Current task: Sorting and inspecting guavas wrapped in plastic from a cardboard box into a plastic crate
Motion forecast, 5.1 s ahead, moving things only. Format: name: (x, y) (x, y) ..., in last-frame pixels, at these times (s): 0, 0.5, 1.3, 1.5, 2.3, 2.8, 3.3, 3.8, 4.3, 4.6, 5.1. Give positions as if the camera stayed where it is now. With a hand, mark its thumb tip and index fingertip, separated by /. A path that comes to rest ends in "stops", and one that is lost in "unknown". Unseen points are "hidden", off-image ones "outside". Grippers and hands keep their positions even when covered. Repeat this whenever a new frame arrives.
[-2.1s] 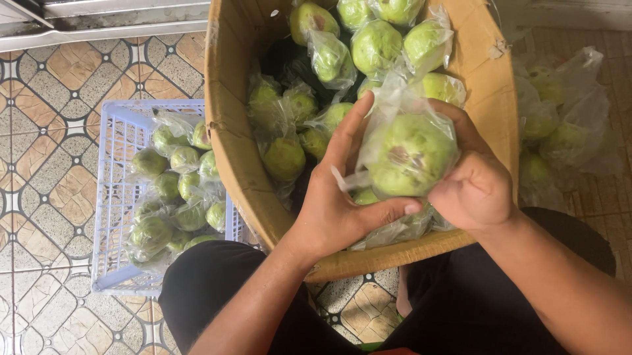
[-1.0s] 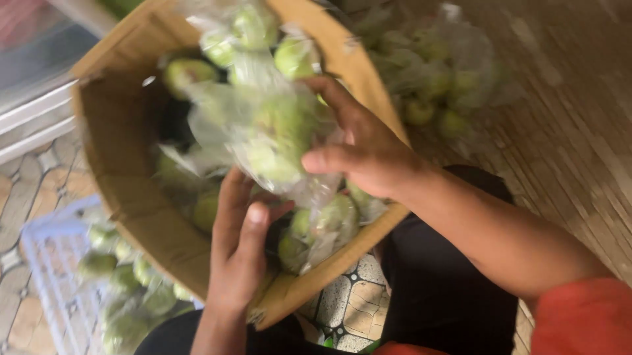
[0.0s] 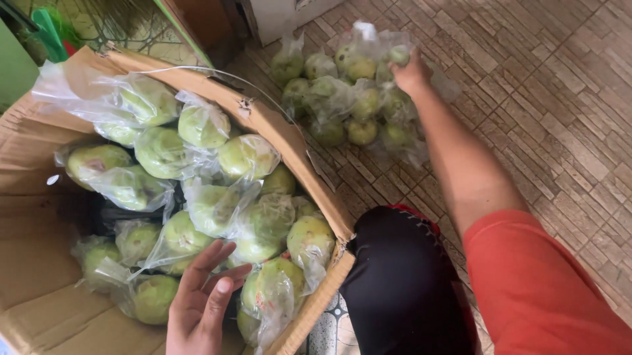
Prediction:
plastic-wrapped guava with brown blemishes: (398, 57) (387, 76) stops
large green plastic-wrapped guava: (214, 207) (214, 207) (214, 207) (214, 207) (145, 327) (159, 314) (171, 303) (173, 305) (181, 295) (183, 294) (162, 302)
left hand: (226, 283)/(218, 245) (231, 280)/(227, 246) (274, 336)/(255, 319) (259, 344)/(238, 328) outside/(91, 349) outside/(103, 314) outside/(98, 311) outside/(96, 304) outside/(96, 293) outside/(88, 302) outside/(89, 298)
right hand: (391, 61)/(417, 51) (385, 41)/(398, 27) (223, 234)/(172, 218) (231, 230)/(175, 215) (149, 335)/(114, 340) (142, 349)/(129, 319) (169, 343)/(149, 287) outside/(154, 279) (171, 297)/(161, 284) (172, 325)/(158, 262) outside/(91, 288)

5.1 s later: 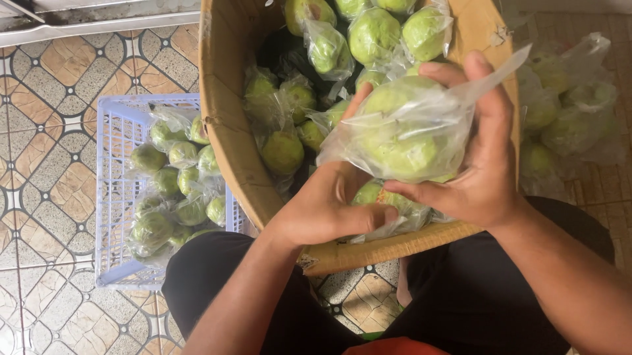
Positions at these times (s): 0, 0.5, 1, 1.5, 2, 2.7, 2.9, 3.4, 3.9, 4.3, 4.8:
large green plastic-wrapped guava: (407, 130) (387, 140) (395, 134) (394, 132) (402, 133) (392, 144) (386, 159) (391, 158) (397, 149) (397, 140) (402, 134)
left hand: (397, 210)/(365, 88) (398, 188)/(361, 99) (353, 162)/(363, 85) (351, 143)/(356, 80) (352, 148)/(367, 81) (373, 173)/(372, 102) (385, 195)/(385, 112) (389, 214)/(389, 125) (386, 194)/(399, 145) (394, 170)/(372, 92) (404, 186)/(361, 87)
right hand: (393, 188)/(471, 62) (361, 172)/(438, 110) (416, 177)/(400, 79) (416, 168)/(396, 84) (420, 157)/(400, 89) (380, 185)/(435, 119) (425, 228)/(457, 80) (449, 186)/(456, 171) (510, 140)/(465, 93) (440, 179)/(450, 94) (462, 154)/(454, 96)

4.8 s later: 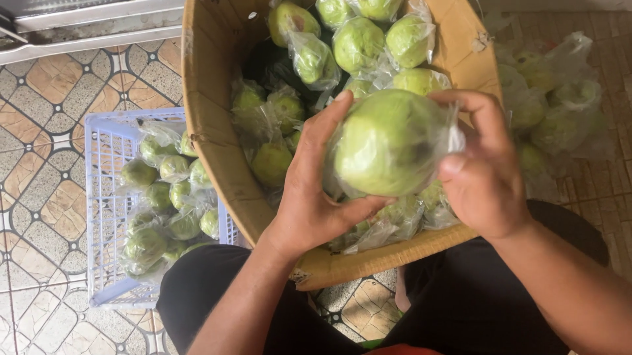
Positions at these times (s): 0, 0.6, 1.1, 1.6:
large green plastic-wrapped guava: (389, 143) (403, 146) (396, 147) (323, 151)
left hand: (391, 198)/(341, 103) (362, 172)/(359, 163) (362, 194)/(338, 116) (333, 188)/(307, 130)
right hand: (448, 165)/(437, 106) (436, 108)/(382, 137) (416, 119)/(367, 146) (387, 136)/(330, 180)

